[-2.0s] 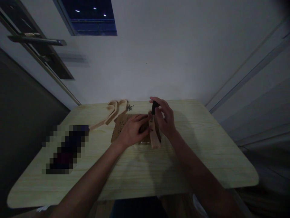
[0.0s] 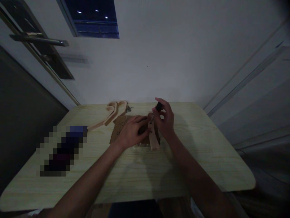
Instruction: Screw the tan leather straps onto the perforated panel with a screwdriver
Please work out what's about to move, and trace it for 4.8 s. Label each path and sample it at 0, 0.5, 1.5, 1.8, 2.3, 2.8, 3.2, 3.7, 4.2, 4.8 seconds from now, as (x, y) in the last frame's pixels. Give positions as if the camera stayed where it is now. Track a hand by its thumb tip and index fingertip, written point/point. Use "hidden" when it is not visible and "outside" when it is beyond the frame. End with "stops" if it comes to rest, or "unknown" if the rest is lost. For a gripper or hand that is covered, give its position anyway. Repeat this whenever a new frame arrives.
right hand: (153, 109)/(155, 100) (156, 109)/(152, 100) (155, 109)/(153, 98) (151, 110)/(149, 102) (154, 110)/(150, 102) (153, 111)/(151, 101) (149, 112)/(155, 97) (154, 110)/(151, 101) (150, 112)/(151, 101) (151, 111)/(153, 101)

